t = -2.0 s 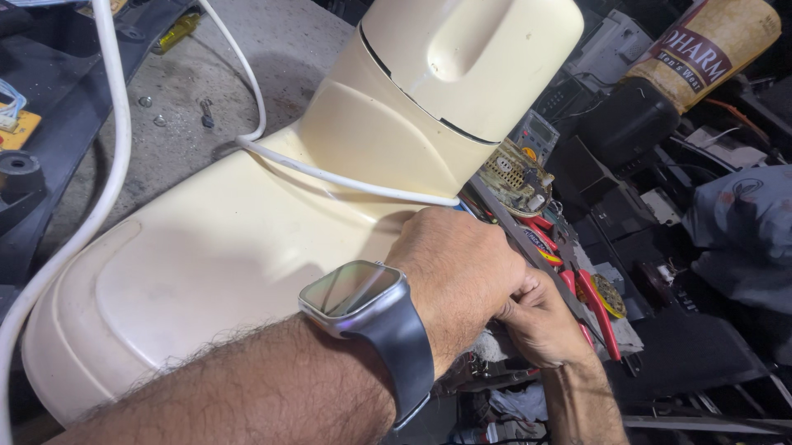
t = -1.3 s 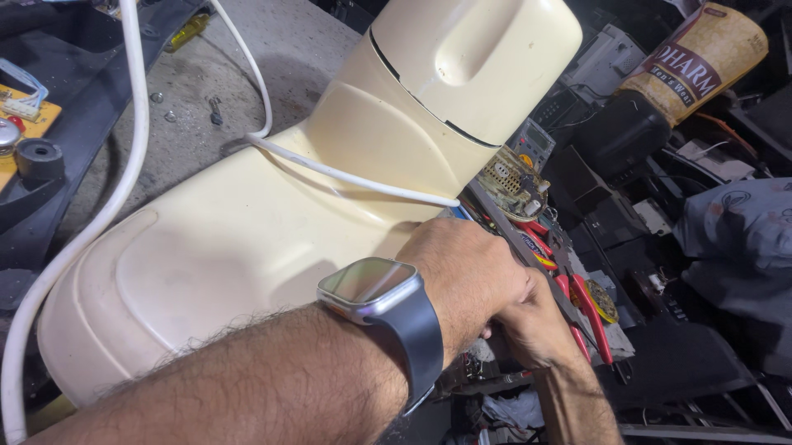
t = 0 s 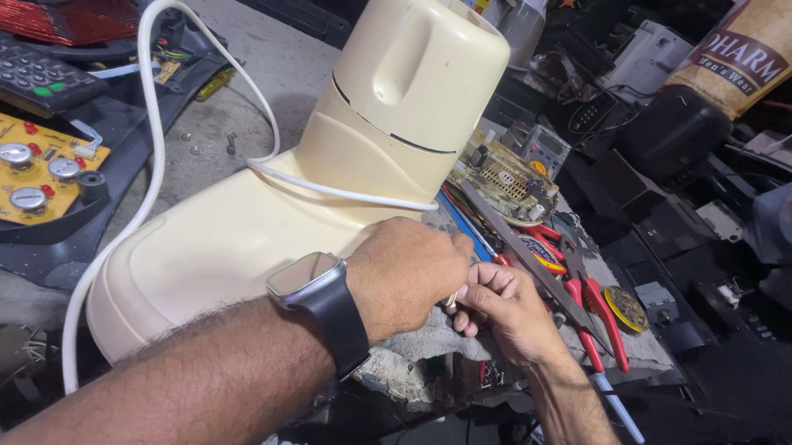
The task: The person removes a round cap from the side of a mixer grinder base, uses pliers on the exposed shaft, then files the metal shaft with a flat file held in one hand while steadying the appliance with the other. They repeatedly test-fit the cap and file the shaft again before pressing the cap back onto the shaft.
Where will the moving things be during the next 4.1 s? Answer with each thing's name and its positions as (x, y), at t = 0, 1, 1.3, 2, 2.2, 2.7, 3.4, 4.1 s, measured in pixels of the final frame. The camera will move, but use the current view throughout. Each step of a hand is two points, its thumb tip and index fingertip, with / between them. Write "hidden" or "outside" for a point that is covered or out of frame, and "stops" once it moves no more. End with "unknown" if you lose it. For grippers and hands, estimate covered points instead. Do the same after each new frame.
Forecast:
left hand: (424, 292)/(444, 255) (414, 303)/(413, 291) (422, 298)/(428, 292) (427, 298)/(431, 289) (432, 300)/(432, 293) (428, 303)/(431, 290) (424, 318)/(428, 282) (426, 319)/(432, 280)
right hand: (462, 286)/(455, 290) (461, 301)/(456, 294) (467, 295)/(466, 312) (468, 298)/(457, 299) (462, 297)/(452, 298) (459, 296)/(456, 291) (458, 298)/(456, 307) (481, 282)/(477, 301)

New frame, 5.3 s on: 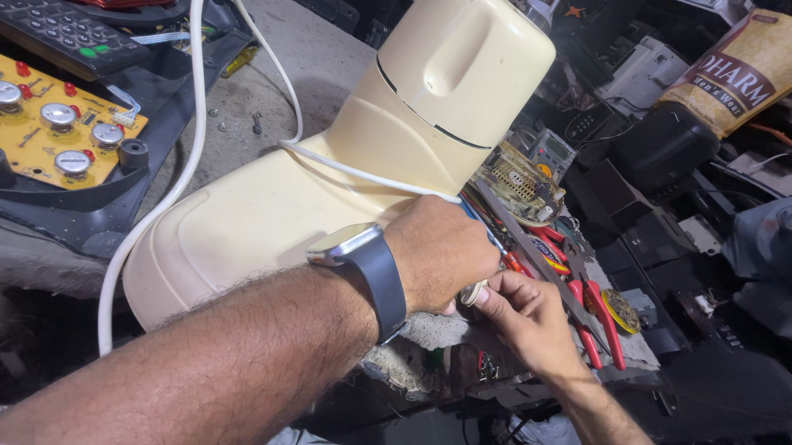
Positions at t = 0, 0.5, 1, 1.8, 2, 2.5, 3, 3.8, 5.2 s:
small round cream cap: (475, 294) (474, 295) (474, 289) (462, 283) (462, 284) (460, 287) (458, 282) (464, 285) (450, 287)
left hand: (444, 305)/(455, 273) (442, 295)/(451, 273) (436, 277)/(444, 269) (426, 309)/(433, 271) (428, 307)/(433, 269) (425, 296)/(435, 267) (436, 308)/(434, 271) (431, 307)/(435, 269) (431, 309)/(429, 268)
right hand: (477, 296)/(473, 297) (481, 296)/(474, 298) (479, 299)/(481, 280) (472, 292)/(481, 269) (468, 292)/(484, 267) (470, 279)/(465, 272) (463, 286)/(464, 268) (467, 298)/(473, 278) (456, 299)/(464, 290)

